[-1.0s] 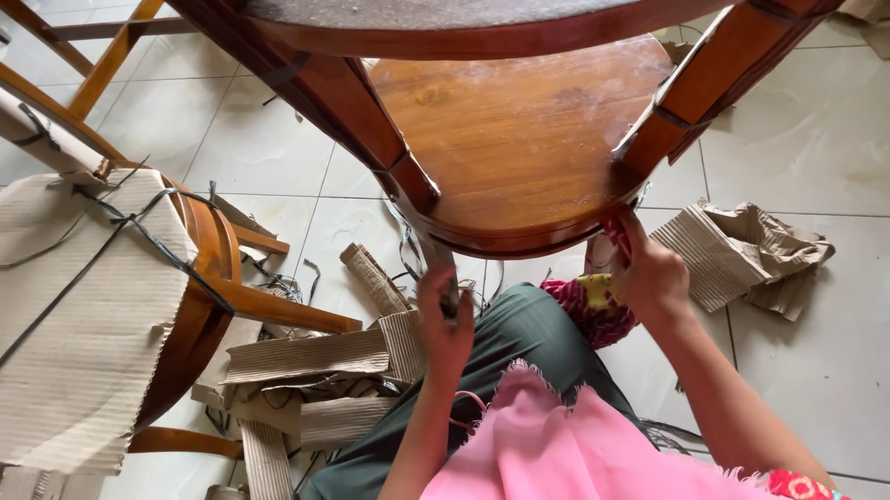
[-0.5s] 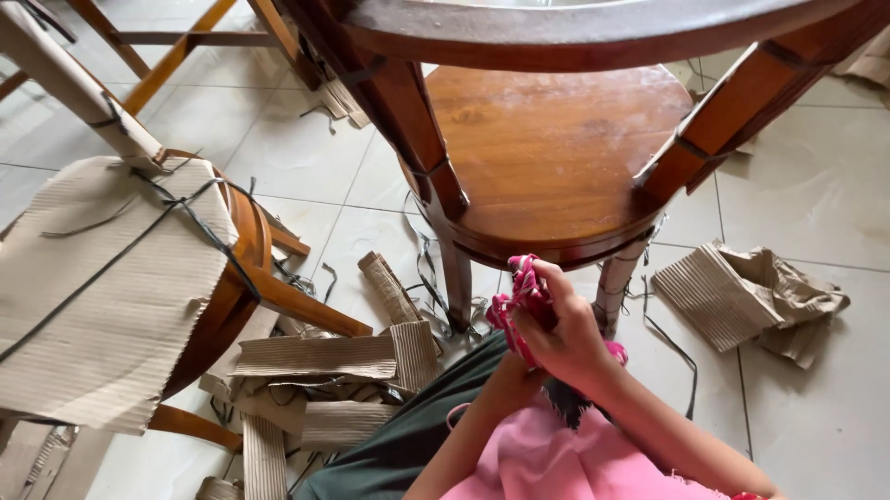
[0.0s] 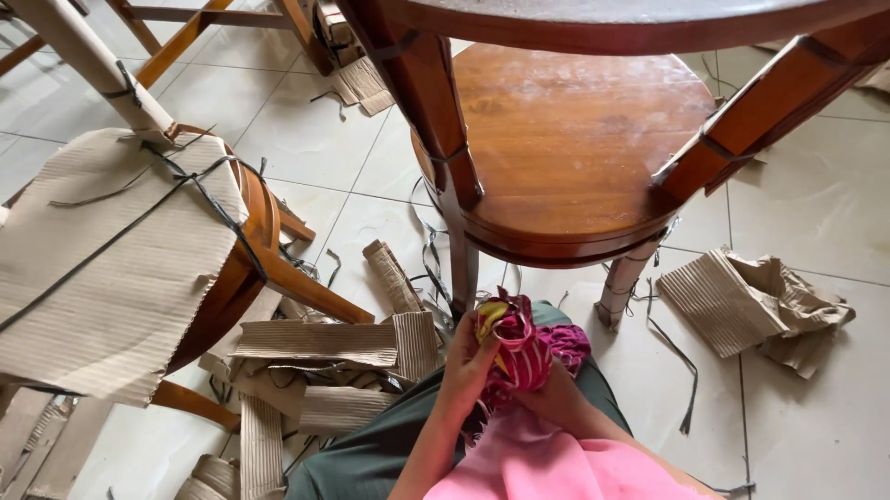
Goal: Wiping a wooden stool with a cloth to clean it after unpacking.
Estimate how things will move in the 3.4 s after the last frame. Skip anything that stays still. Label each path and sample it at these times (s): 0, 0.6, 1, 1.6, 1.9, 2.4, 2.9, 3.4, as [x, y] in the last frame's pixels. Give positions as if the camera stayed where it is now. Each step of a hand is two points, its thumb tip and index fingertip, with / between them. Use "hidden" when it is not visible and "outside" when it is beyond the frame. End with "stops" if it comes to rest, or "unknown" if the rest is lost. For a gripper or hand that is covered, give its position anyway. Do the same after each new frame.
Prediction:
magenta striped cloth: [517, 347] [494, 360] [514, 382] [691, 391] [703, 414] [728, 397] [773, 433] [749, 439]
left hand: [496, 331]/[499, 312] [467, 347]/[485, 343] [497, 369]/[505, 362] [640, 394]/[636, 381] [695, 431]/[688, 411] [692, 428]/[690, 407] [763, 460]/[769, 438] [783, 450]/[780, 433]
right hand: [502, 386]/[503, 357] [501, 399]/[504, 341] [507, 416]/[528, 340] [677, 421]/[690, 381] [681, 429]/[704, 401] [714, 414]/[734, 389] [710, 448]/[768, 442] [687, 463]/[746, 454]

